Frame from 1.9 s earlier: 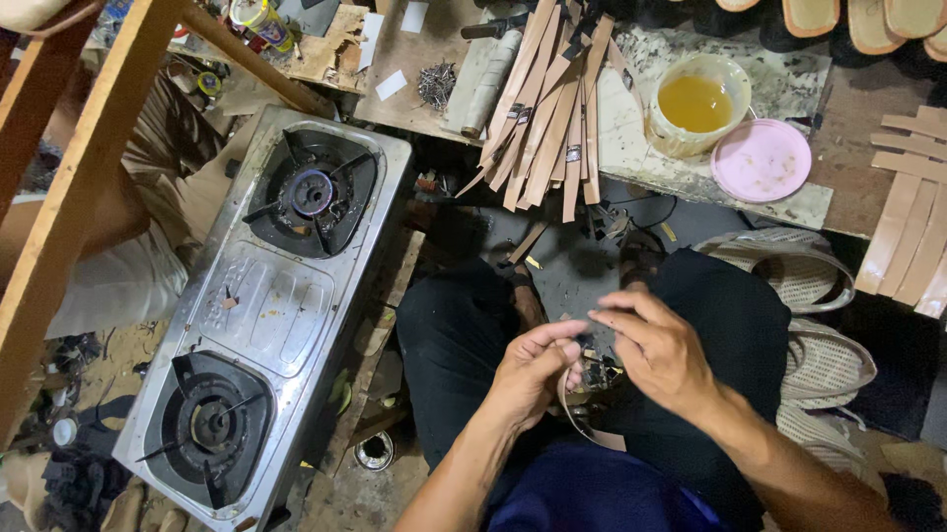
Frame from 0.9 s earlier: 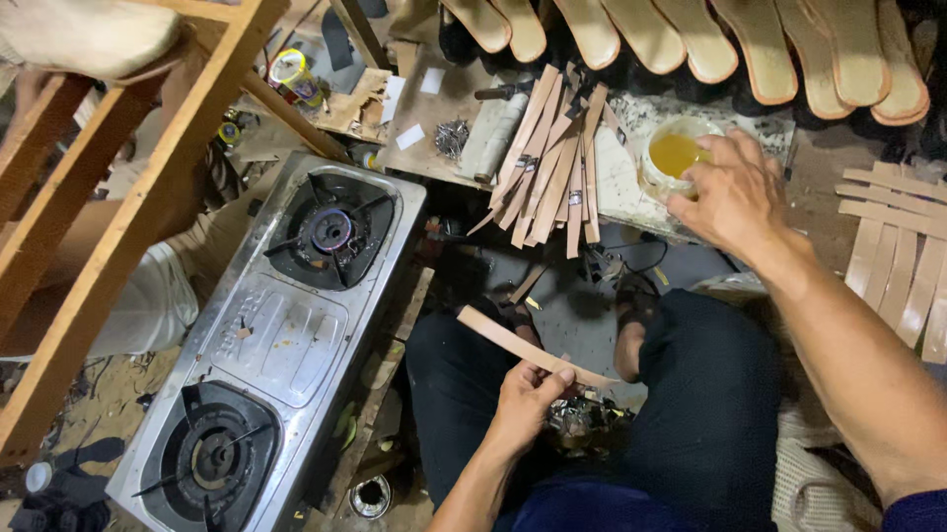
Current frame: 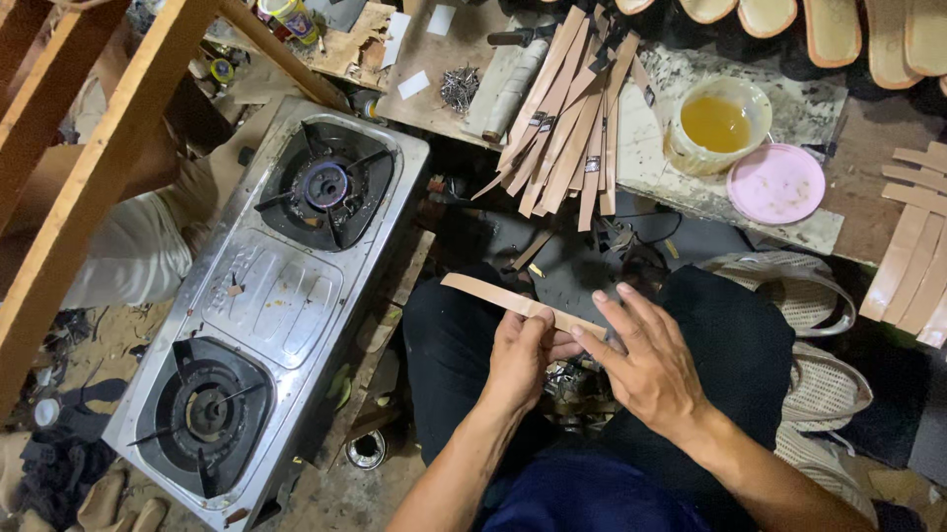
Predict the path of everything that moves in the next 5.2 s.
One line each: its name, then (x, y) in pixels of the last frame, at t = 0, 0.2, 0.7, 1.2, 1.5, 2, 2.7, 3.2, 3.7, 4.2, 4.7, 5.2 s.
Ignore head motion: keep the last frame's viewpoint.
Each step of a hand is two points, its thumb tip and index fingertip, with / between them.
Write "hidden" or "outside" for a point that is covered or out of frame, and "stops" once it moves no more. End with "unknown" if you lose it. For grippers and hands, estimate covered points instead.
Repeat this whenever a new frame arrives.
tan leather strap with black tip: (525, 307) (525, 310) (521, 307) (593, 335) (773, 341) outside (916, 235) stops
tan leather strap with black tip: (531, 248) (531, 248) (531, 248) (531, 248) (531, 248) (531, 248) (531, 248) hidden hidden hidden hidden (644, 314)
left hand: (545, 311)/(556, 309) (542, 315)/(549, 315) (544, 318)/(551, 317) (603, 394)/(610, 371) (597, 402)/(598, 383) (578, 402)/(581, 388) (582, 353)/(575, 345) (552, 291)/(537, 282) (537, 269)/(525, 264) (526, 270)/(516, 268) (549, 286)/(546, 288) (620, 430)/(637, 422)
right hand: (610, 352)/(579, 326) (619, 350)/(594, 321) (625, 363)/(593, 344) (614, 376)/(623, 322) (759, 363)/(880, 319) outside (756, 348)/(790, 314) (655, 371)/(664, 346) (652, 391)/(657, 365) (656, 381)/(659, 370) (648, 346)/(651, 329) (639, 371)/(670, 322)

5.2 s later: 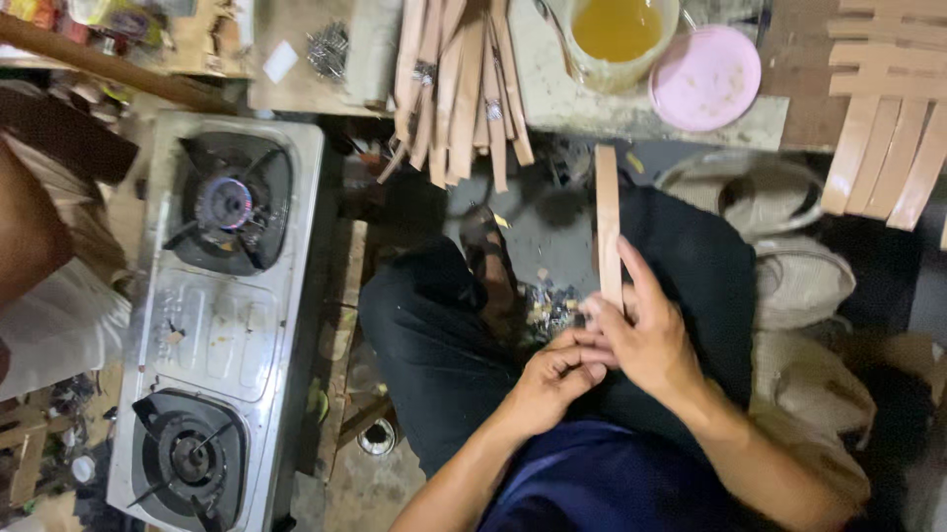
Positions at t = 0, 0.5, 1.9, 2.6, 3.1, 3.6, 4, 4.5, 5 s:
tan leather strap with black tip: (608, 236) (530, 285) (511, 297) (501, 316) (519, 336) (526, 348) (526, 344) (503, 264) (568, 278)
left hand: (593, 368)/(609, 356) (456, 246)/(464, 222) (474, 275)/(480, 269) (475, 293)/(486, 277) (499, 311)/(515, 276) (512, 322)/(527, 280) (497, 324)/(506, 269) (433, 266)/(420, 245) (551, 307)/(556, 276)
right hand: (600, 305)/(625, 245) (563, 346)/(557, 275) (548, 218)/(544, 177) (617, 62)/(650, 11) (526, 310)/(491, 279) (551, 305)/(505, 297) (554, 292)/(533, 254) (577, 310)/(578, 252) (577, 297)/(569, 226)

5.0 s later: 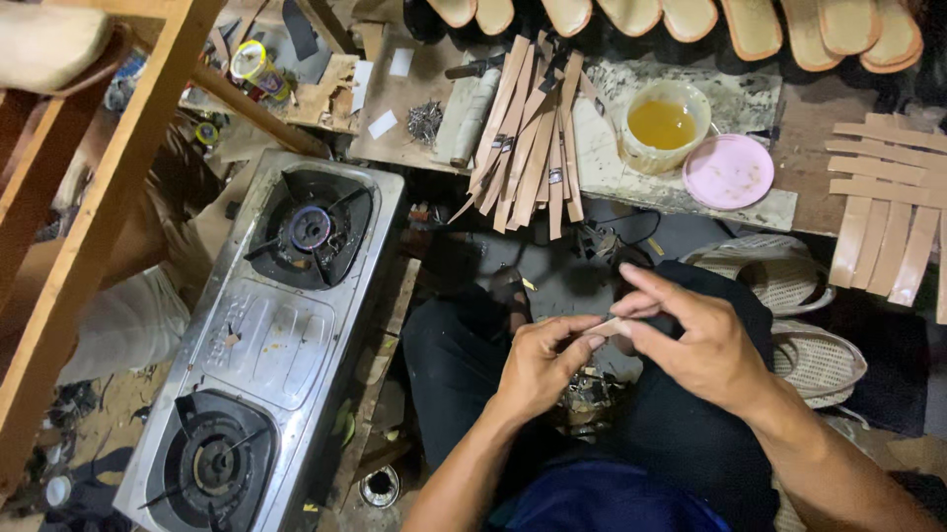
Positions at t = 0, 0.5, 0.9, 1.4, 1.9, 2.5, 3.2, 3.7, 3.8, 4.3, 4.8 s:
tan leather strap with black tip: (607, 328) (625, 329) (568, 363) (565, 379) (558, 373) (570, 339) outside (917, 227) stops
tan leather strap with black tip: hidden hidden hidden hidden hidden hidden hidden hidden hidden (508, 144) (511, 164)
left hand: (599, 342)/(603, 318) (611, 331)/(610, 326) (577, 303)/(584, 297) (578, 304)/(590, 283) (580, 314)/(594, 288) (587, 322)/(580, 290) (568, 351)/(572, 330) (572, 355)/(578, 338) (572, 354)/(578, 338) (527, 201)/(514, 186) (471, 192)/(470, 203)
right hand: (626, 331)/(625, 270) (631, 303)/(633, 261) (614, 329)/(604, 293) (619, 314)/(589, 286) (632, 296)/(605, 269) (593, 363)/(613, 294) outside outside outside (845, 308)/(877, 280) (724, 377)/(737, 344)

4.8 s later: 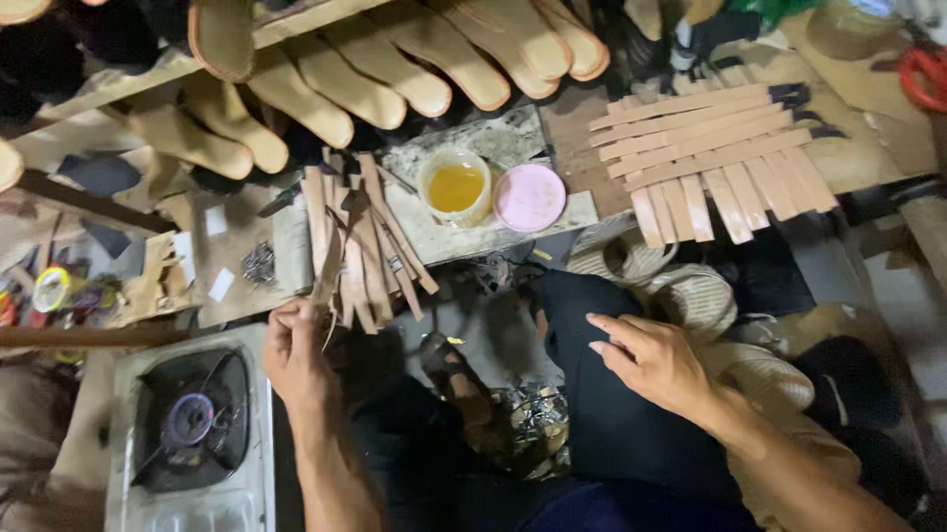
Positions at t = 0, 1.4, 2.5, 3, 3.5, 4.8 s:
tan leather strap with black tip: (334, 259) (425, 400) (474, 422) (472, 433) (451, 394) (400, 380)
left hand: (306, 301)/(314, 309) (413, 382)/(419, 380) (455, 374)/(460, 360) (459, 386)/(461, 362) (428, 376)/(431, 350) (432, 371)/(445, 369)
right hand: (597, 348)/(592, 316) (466, 284)/(462, 249) (481, 364)/(438, 355) (485, 362)/(440, 360) (473, 411)/(446, 355) (497, 391)/(461, 375)

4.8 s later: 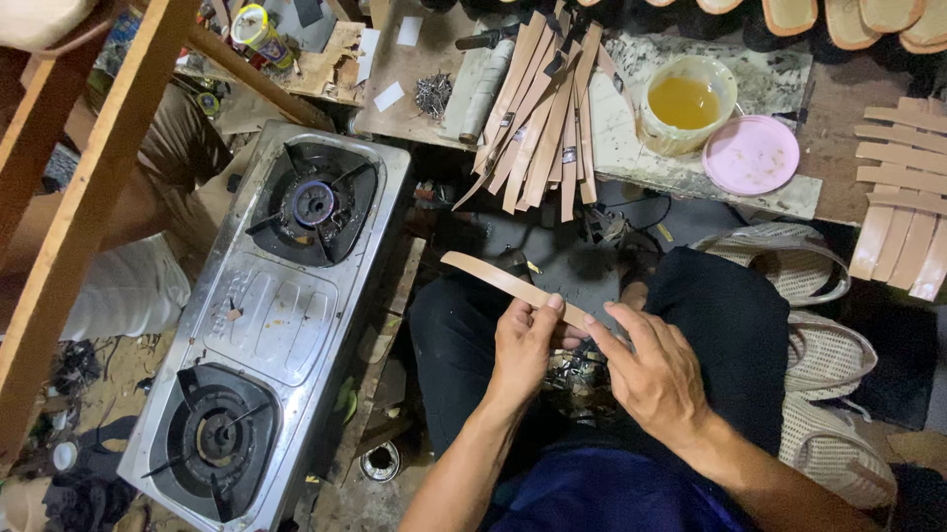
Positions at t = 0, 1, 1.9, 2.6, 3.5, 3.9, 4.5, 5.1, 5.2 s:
tan leather strap with black tip: (521, 290) (525, 294) (541, 306) (842, 277) (944, 270) (936, 225) stops
tan leather strap with metal buckle: (570, 155) (570, 155) (570, 155) (570, 155) (570, 155) (570, 155) (570, 155) (606, 169) (578, 233)
left hand: (554, 298)/(564, 303) (546, 295)/(557, 299) (573, 316)/(580, 318) (592, 388)/(592, 373) (579, 395)/(579, 382) (582, 396)/(581, 384) (590, 375)/(586, 361) (577, 342)/(583, 331) (570, 312)/(579, 284)
right hand: (614, 351)/(593, 318) (622, 356)/(593, 323) (655, 331)/(630, 304) (878, 292)/outside outside outside (644, 239)/(644, 195) (635, 236)/(657, 176) (623, 313)/(634, 245)

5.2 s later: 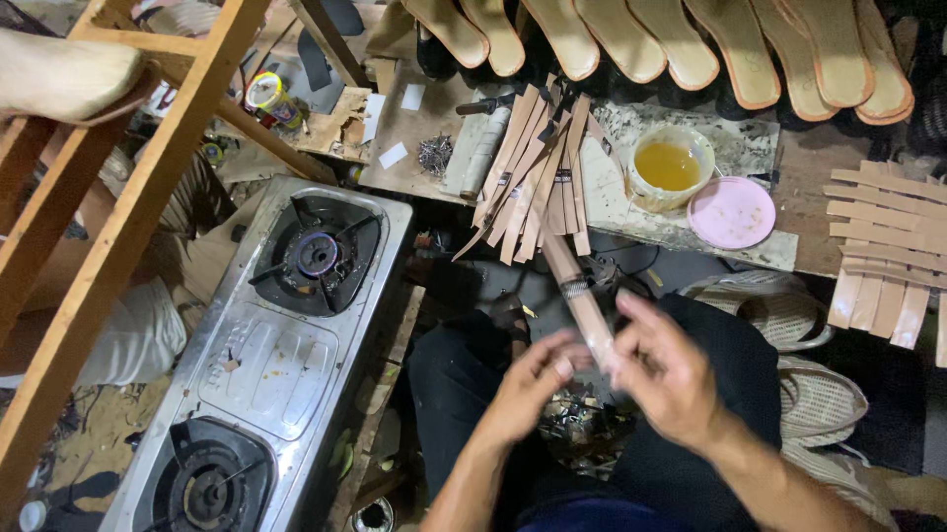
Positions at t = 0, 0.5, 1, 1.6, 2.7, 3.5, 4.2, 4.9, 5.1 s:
tan leather strap with metal buckle: (574, 288) (539, 385) (531, 413) (548, 417) (548, 391) (548, 356) (520, 328) (546, 346) (597, 339)
left hand: (568, 363)/(576, 334) (478, 307)/(492, 287) (516, 357)/(523, 354) (549, 360)/(561, 342) (534, 345)/(538, 326) (568, 379)/(566, 387) (544, 339)/(555, 340) (553, 357)/(565, 353) (575, 399)/(578, 398)
right hand: (620, 364)/(627, 299) (608, 421)/(587, 369) (645, 213)/(664, 169) (590, 360)/(579, 325) (568, 411)/(570, 345) (664, 209)/(681, 187) (607, 381)/(575, 352) (632, 373)/(608, 350) (627, 403)/(609, 372)

